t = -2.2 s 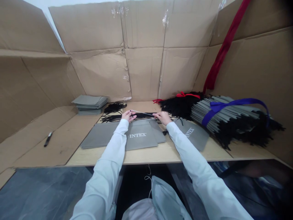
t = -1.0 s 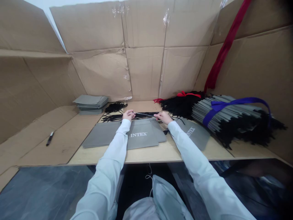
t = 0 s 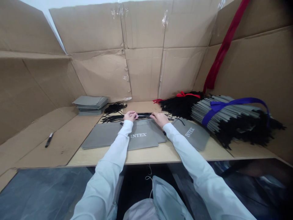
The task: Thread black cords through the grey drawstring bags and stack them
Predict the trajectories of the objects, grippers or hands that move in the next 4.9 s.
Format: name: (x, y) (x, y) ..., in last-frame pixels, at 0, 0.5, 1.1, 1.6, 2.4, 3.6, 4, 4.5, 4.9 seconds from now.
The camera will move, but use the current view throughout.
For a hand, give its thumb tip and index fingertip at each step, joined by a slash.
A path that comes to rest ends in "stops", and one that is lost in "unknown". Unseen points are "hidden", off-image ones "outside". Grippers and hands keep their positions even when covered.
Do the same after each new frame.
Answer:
long metal threading needle: (153, 116) (164, 116) (166, 116) (166, 117) (173, 116) (166, 121) (171, 114) (172, 113) (172, 112)
black cord: (137, 117) (141, 118) (144, 116) (145, 115) (154, 110) (146, 124) (148, 114) (149, 116) (149, 119)
left hand: (137, 112)/(135, 113) (141, 114)/(139, 110) (145, 118)/(144, 114) (144, 114)/(144, 113) (145, 125)/(146, 121) (140, 114)/(141, 112) (142, 115)/(143, 114) (145, 117)/(146, 116) (146, 121)/(147, 120)
right hand: (151, 116)/(152, 116) (149, 117)/(148, 117) (150, 116)/(149, 115) (147, 116)/(145, 116) (155, 110)/(154, 109) (147, 125)/(146, 125) (153, 115)/(151, 113) (153, 116)/(150, 116) (152, 120)/(150, 120)

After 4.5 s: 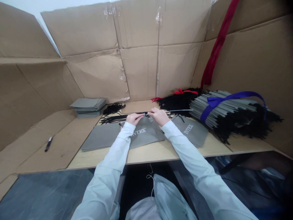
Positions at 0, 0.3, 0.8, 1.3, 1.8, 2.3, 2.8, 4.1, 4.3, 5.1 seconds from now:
grey INTEX drawstring bag: (143, 131) (142, 134) (144, 136) (143, 135) (142, 133) (144, 135) (147, 131) (153, 129) (155, 128) (153, 126)
long metal threading needle: (169, 111) (169, 110) (170, 112) (165, 115) (158, 111) (162, 111) (154, 112) (149, 114) (150, 114) (137, 112)
black cord: (147, 116) (147, 119) (148, 122) (146, 119) (122, 126) (122, 126) (122, 126) (134, 119) (135, 120) (133, 112)
left hand: (143, 117)/(144, 115) (145, 120)/(145, 119) (147, 123)/(146, 120) (147, 122)/(146, 119) (142, 119)/(141, 115) (147, 122)/(146, 118) (144, 121)/(146, 115) (139, 118)/(138, 118) (136, 117)/(135, 118) (136, 114)/(135, 111)
right hand: (151, 115)/(148, 115) (150, 119)/(149, 119) (150, 121)/(149, 122) unknown

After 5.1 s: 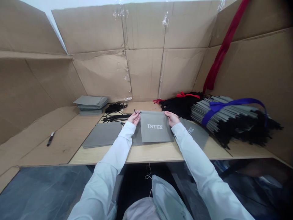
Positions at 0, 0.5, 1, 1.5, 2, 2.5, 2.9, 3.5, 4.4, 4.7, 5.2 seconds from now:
grey INTEX drawstring bag: (155, 126) (155, 124) (155, 125) (155, 125) (158, 120) (158, 122) (157, 124) (157, 125) (155, 127) (157, 127) (157, 128)
long metal threading needle: (140, 112) (140, 107) (139, 108) (140, 108) (146, 100) (144, 104) (140, 109) (139, 111) (153, 113) (158, 113) (170, 111)
black cord: (136, 112) (139, 110) (139, 111) (139, 110) (144, 104) (143, 107) (141, 113) (140, 113) (138, 114) hidden hidden
black cord: hidden hidden hidden (126, 116) (119, 116) (126, 116) (135, 120) (136, 121) (124, 123) stops
left hand: (138, 114)/(138, 111) (124, 114)/(125, 113) (120, 120)/(120, 120) (118, 117)/(117, 116) (112, 111)/(111, 110) (130, 108)/(129, 108) (139, 112)/(140, 111) (138, 111)/(139, 111) (139, 116)/(138, 115) (142, 116)/(141, 116) (144, 120)/(141, 117)
right hand: (164, 113)/(166, 112) (166, 112)/(167, 111) (166, 112)/(167, 111) (166, 112)/(168, 111) (171, 110)/(173, 109) (171, 110)/(173, 109) (168, 110)/(170, 109) (167, 111)/(168, 109) (169, 108)/(169, 111) (174, 109)/(171, 112) (174, 108)/(173, 111)

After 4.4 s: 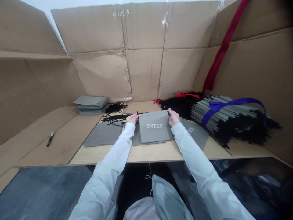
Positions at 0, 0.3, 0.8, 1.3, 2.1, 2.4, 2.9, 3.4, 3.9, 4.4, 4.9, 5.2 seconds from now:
grey INTEX drawstring bag: (155, 126) (157, 127) (157, 128) (158, 127) (158, 127) (158, 127) (158, 127) (143, 128) (139, 129) (127, 108) (140, 125) (148, 127)
long metal threading needle: (153, 112) (157, 113) (170, 111) (171, 110) (171, 110) (171, 110) (172, 110) (178, 111) (176, 110) (176, 111) (171, 112) (172, 112)
black cord: (125, 123) (125, 124) (125, 124) (125, 123) (125, 124) (125, 124) (124, 123) (157, 113) (154, 114) (142, 109) (161, 131) (144, 141)
left hand: (139, 116)/(138, 115) (142, 116)/(141, 116) (144, 120)/(141, 117) (144, 120)/(143, 117) (144, 119)/(142, 117) (144, 119)/(141, 117) (144, 120)/(141, 117) (131, 120)/(128, 117) (128, 120)/(125, 118) (127, 91)/(124, 87) (166, 127)/(166, 123) (150, 120)/(156, 116)
right hand: (169, 108)/(169, 111) (174, 109)/(171, 112) (173, 107)/(173, 111) (178, 106)/(176, 109) (176, 105)/(176, 110) (174, 106)/(175, 110) (178, 105)/(179, 109) (198, 106)/(196, 111) stops

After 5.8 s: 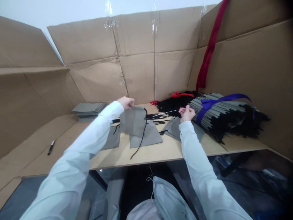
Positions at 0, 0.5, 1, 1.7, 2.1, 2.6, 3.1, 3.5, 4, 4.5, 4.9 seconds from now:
grey INTEX drawstring bag: (133, 121) (112, 101) (111, 110) (132, 134) stops
long metal threading needle: (167, 112) (167, 113) (166, 114) (165, 114) (165, 113) (164, 113) (159, 115) (158, 114) (156, 114) (155, 113) (152, 113)
black cord: hidden (132, 90) (137, 98) hidden hidden hidden hidden hidden hidden hidden hidden
black cord: (145, 126) (135, 100) (142, 117) (148, 132) (152, 135) (144, 120) (143, 128) (144, 129) (145, 129) (143, 128) (142, 129)
left hand: (131, 110)/(133, 107) (111, 84)/(114, 81) (113, 87)/(117, 86) (144, 130)/(150, 129) (150, 138)/(153, 137) (145, 117)/(144, 114) (140, 117)/(139, 118) (142, 119)/(142, 118) (142, 119)/(142, 116) (139, 116)/(138, 114) (137, 116)/(135, 115)
right hand: (189, 104)/(188, 108) (188, 105)/(187, 109) (188, 104)/(187, 108) (187, 104)/(186, 108) (187, 104)/(186, 108) (185, 104)/(184, 109) (178, 106)/(178, 110) (177, 106)/(176, 110) (175, 106)/(173, 110) (174, 106)/(172, 110) (170, 108)/(169, 111)

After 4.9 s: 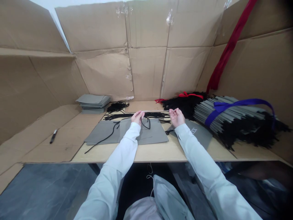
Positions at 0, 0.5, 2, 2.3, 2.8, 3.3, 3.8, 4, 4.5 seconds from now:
long metal threading needle: (158, 111) (158, 112) (161, 113) (161, 112) (163, 113) (162, 112) (172, 110) (172, 111) (170, 114)
black cord: (147, 126) (146, 126) (148, 124) (148, 124) (147, 123) (146, 116) (149, 113) (149, 114) (149, 122)
left hand: (143, 112)/(141, 112) (142, 112)/(141, 113) (147, 115)/(147, 114) (145, 113)/(147, 113) (142, 111)/(143, 109) (139, 108)/(140, 104) (140, 120)/(140, 117) (141, 119)/(140, 115) (143, 118)/(143, 119)
right hand: (178, 107)/(177, 111) (177, 108)/(176, 111) (179, 109)/(179, 112) (176, 110)/(180, 110) (143, 113)/(142, 116) (142, 109)/(140, 111) (154, 109)/(151, 108) (154, 111)/(151, 110) (152, 121)/(151, 122)

